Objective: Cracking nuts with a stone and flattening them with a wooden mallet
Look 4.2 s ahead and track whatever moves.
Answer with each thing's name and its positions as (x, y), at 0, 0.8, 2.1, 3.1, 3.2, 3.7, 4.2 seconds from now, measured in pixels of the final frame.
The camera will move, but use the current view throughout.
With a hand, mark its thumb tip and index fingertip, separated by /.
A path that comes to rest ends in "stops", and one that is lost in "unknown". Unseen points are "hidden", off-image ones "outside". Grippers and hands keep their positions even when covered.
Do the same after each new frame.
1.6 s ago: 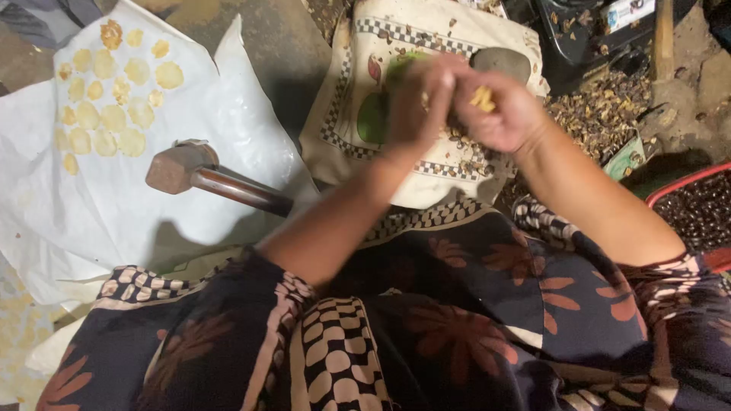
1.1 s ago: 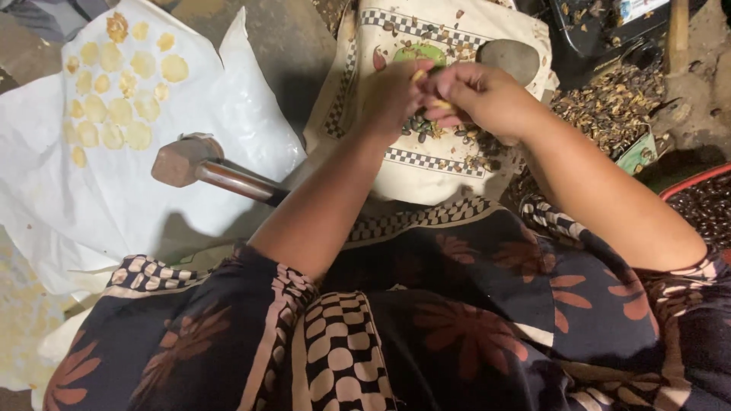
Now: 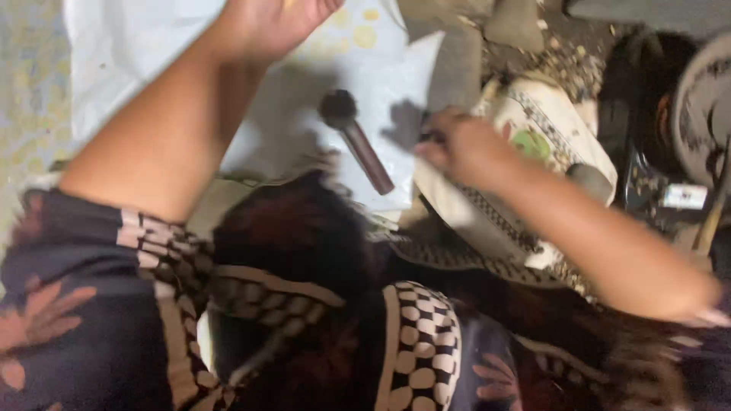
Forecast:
mallet with wooden handle: (354, 137) (359, 85) (318, 98) (289, 91) (283, 81) (281, 79) (249, 38)
right hand: (409, 154)/(421, 133) (354, 89)/(370, 92) (309, 99)/(332, 83) (285, 108)/(307, 93) (273, 95)/(296, 86) (277, 95)/(297, 86) (243, 62)/(260, 86)

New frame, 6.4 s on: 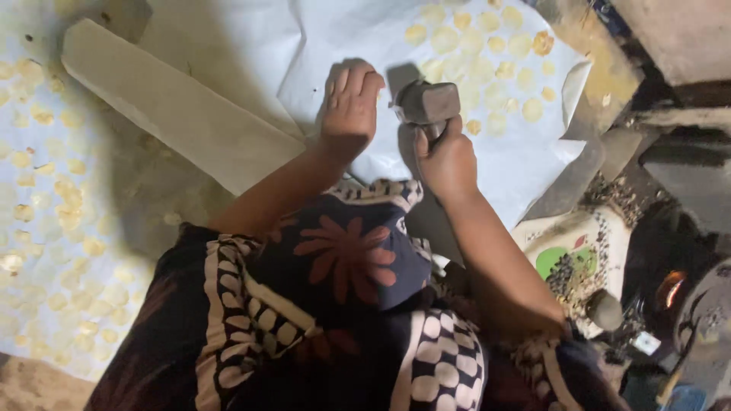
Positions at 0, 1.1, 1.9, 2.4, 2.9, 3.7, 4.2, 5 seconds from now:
mallet with wooden handle: (432, 120) (420, 65) (499, 184) (685, 158) (598, 144) (524, 205) (526, 191) (530, 186)
left hand: (379, 87)/(381, 88) (363, 76)/(366, 43) (444, 70)/(453, 66) (550, 117)/(557, 113) (451, 212)/(481, 178) (389, 198)/(417, 184) (407, 221)/(423, 206) (563, 272)/(557, 277)
right hand: (424, 130)/(450, 120) (411, 81)/(432, 82) (484, 184)/(495, 198) (636, 163)/(633, 173) (587, 141)/(592, 149) (507, 213)/(523, 221) (509, 207)/(531, 204) (628, 329)/(636, 320)

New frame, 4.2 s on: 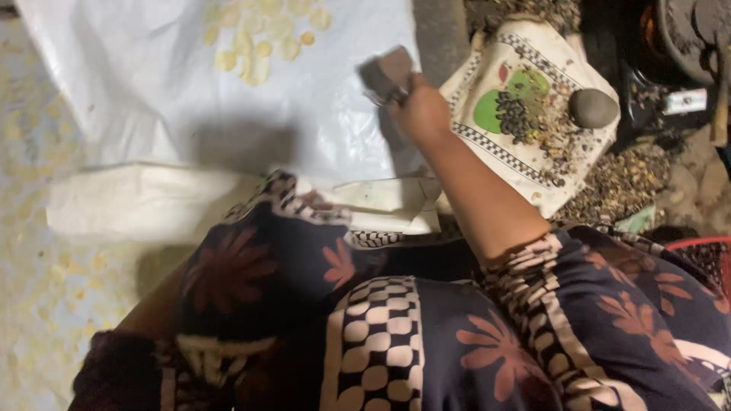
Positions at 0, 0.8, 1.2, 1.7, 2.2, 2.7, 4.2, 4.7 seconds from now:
round grey stone: (592, 108) (593, 111) (596, 113) (572, 134) (570, 122) (567, 115) (553, 124) (557, 111)
left hand: (281, 184)/(292, 164) (466, 117)/(468, 124) (532, 137)/(539, 130) (546, 126)/(550, 103) (527, 115)/(538, 108) (537, 111)/(552, 92) (540, 112)/(543, 101) (531, 103)/(539, 94)
right hand: (390, 107)/(407, 88) (604, 111)/(603, 96) (593, 130)/(605, 108) (581, 136)/(601, 114) (579, 118)/(592, 109) (577, 111)/(592, 93) (564, 123)/(574, 108) (569, 103)/(580, 89)

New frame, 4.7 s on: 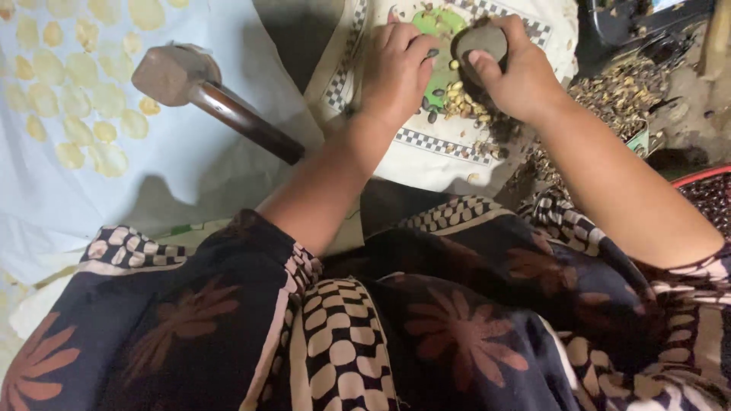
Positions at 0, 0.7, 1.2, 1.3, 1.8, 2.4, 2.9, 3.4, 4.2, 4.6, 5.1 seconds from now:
round grey stone: (482, 48) (467, 50) (466, 73) (476, 68) (476, 46) (454, 49) (459, 71) (471, 45) (459, 34) (454, 40) (501, 53)
wooden-handled spatula: (717, 40) (717, 40) (717, 40) (717, 40) (717, 40) (717, 40) (717, 40) (717, 40) (717, 40) (717, 40) outside
left hand: (435, 53)/(440, 41) (427, 65)/(435, 38) (445, 60)/(442, 52) (447, 61)/(442, 56) (429, 57)/(427, 50) (421, 62)/(428, 39) (440, 59)/(439, 51) (415, 51)/(426, 34) (427, 58)/(425, 38) (418, 61)/(425, 39) (450, 85)/(428, 29)
right hand: (476, 53)/(494, 22) (457, 67)/(471, 30) (464, 90)/(480, 62) (469, 86)/(487, 57) (470, 53)/(487, 25) (451, 66)/(466, 32) (459, 89)/(466, 58) (463, 55)/(482, 22) (452, 57)/(471, 22) (456, 56)/(469, 26) outside

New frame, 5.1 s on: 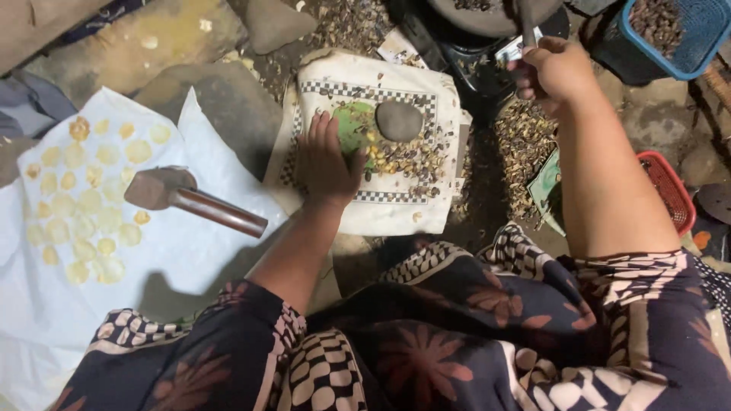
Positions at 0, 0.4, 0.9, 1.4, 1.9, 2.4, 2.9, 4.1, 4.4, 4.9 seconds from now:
wooden-handled spatula: (529, 29) (565, 21) (565, 17) (512, 32) (577, 30) (579, 33) hidden (518, 83) stops
left hand: (362, 148)/(335, 116) (364, 147)/(338, 118) (364, 148)/(337, 120) (363, 148)/(337, 120) (359, 147)/(336, 120) (360, 148)/(335, 120) (344, 146)/(335, 121) (346, 122)/(360, 117) (342, 123)/(353, 134) (354, 145)/(358, 145)
right hand: (528, 46)/(534, 39) (572, 49)/(565, 38) (562, 55)/(570, 20) (521, 55)/(515, 41) (572, 56)/(582, 22) (571, 62)/(578, 23) (552, 45)/(556, 53) (394, 159)/(394, 165) (383, 160)/(372, 155) (380, 145)/(379, 155)

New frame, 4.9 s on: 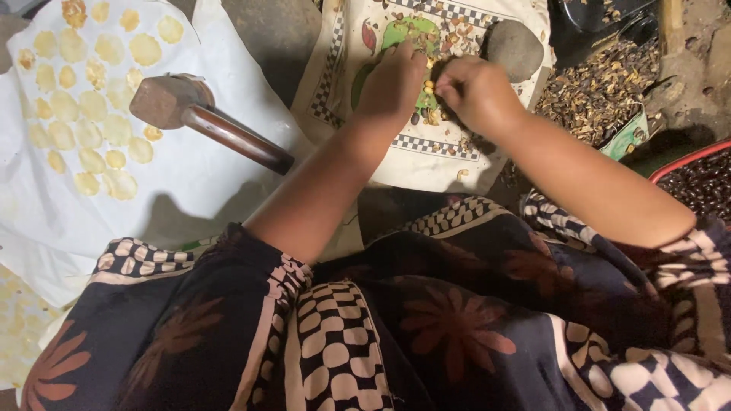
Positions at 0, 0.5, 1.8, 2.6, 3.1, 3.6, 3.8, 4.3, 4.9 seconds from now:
mallet with wooden handle: (198, 118) (198, 118) (198, 118) (198, 118) (198, 118) (198, 118) (198, 119) (235, 91) (203, 70)
handful of yellow nut kernels: (427, 87) (391, 46) (402, 83) (393, 44) (410, 75) hidden hidden hidden hidden
left hand: (405, 79)/(411, 80) (392, 21)/(409, 25) (413, 53)/(423, 48) (401, 25)/(406, 39) (412, 41)/(427, 39) (68, 58)/(77, 79) (116, 104)/(107, 90) (150, 94)/(143, 79) (102, 110)/(53, 93)
right hand: (443, 86)/(441, 98) (433, 114)/(434, 120) (448, 76)/(445, 82) (456, 102)/(447, 99) (443, 72)/(435, 43) (228, 172)/(236, 117) (195, 134)/(208, 108) (224, 107)/(241, 90) (194, 77)/(205, 51)

